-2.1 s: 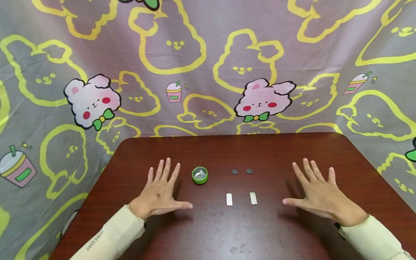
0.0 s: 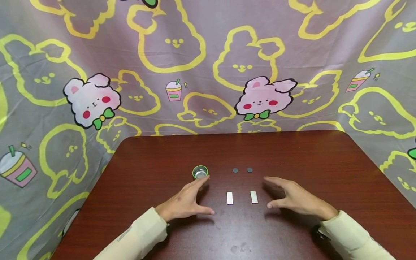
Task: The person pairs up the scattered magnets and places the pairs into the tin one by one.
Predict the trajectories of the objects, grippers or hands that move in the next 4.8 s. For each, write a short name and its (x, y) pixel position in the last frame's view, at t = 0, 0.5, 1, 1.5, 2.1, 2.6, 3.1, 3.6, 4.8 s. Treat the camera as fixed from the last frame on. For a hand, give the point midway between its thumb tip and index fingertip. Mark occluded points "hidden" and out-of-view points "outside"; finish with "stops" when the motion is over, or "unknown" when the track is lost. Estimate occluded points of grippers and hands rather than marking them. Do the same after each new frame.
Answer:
silver rectangular magnet: (229, 198) (229, 198) (229, 198) (230, 197) (233, 197) (235, 197) (238, 197) stops
silver rectangular magnet: (254, 197) (254, 197) (254, 197) (254, 196) (248, 196) stops
left hand: (212, 194) (217, 190) (226, 196) (230, 197) (233, 197) (236, 196) (235, 193) (218, 184) (202, 174)
right hand: (266, 192) (260, 193) (256, 197) (253, 197) (248, 198) stops

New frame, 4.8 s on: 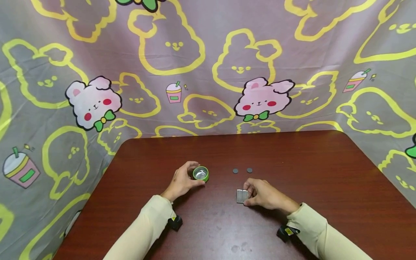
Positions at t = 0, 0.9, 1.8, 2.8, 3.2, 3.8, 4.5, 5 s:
silver rectangular magnet: (239, 196) (238, 190) (230, 178) (215, 172) (209, 172) (204, 173) stops
silver rectangular magnet: (245, 196) (244, 188) (236, 177) (220, 172) (214, 172) (209, 173) stops
right hand: (245, 199) (242, 189) (235, 177) (219, 172) (214, 172) (208, 173) stops

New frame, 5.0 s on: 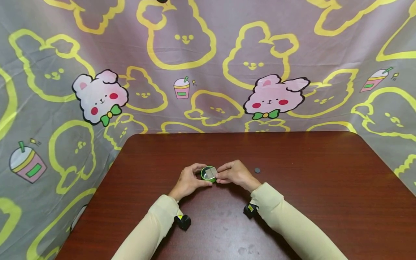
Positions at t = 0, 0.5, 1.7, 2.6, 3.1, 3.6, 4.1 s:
left hand: (210, 176) (210, 176) (210, 176) (230, 165) (242, 169) (247, 169) (248, 169)
right hand: (215, 175) (213, 172) (213, 173) (241, 170) (254, 169) (261, 169) (261, 169)

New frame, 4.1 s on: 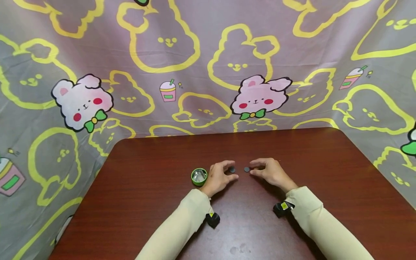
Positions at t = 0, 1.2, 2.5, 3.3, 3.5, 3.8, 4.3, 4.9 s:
left hand: (237, 169) (237, 169) (229, 163) (202, 166) (199, 169) (200, 175) stops
right hand: (250, 168) (245, 169) (243, 171) (242, 172) (243, 172) (243, 172) (241, 169) (241, 169)

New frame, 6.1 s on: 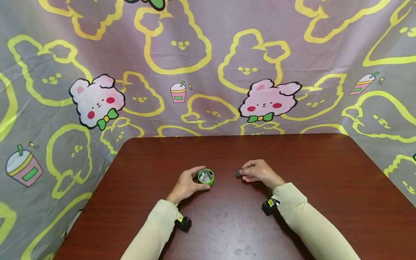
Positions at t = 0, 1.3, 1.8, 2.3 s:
dark round magnet: (238, 174) (213, 172) (206, 173) (205, 174)
dark round magnet: (241, 172) (216, 172) (210, 172) (208, 173)
right hand: (240, 172) (216, 172) (210, 172) (207, 171)

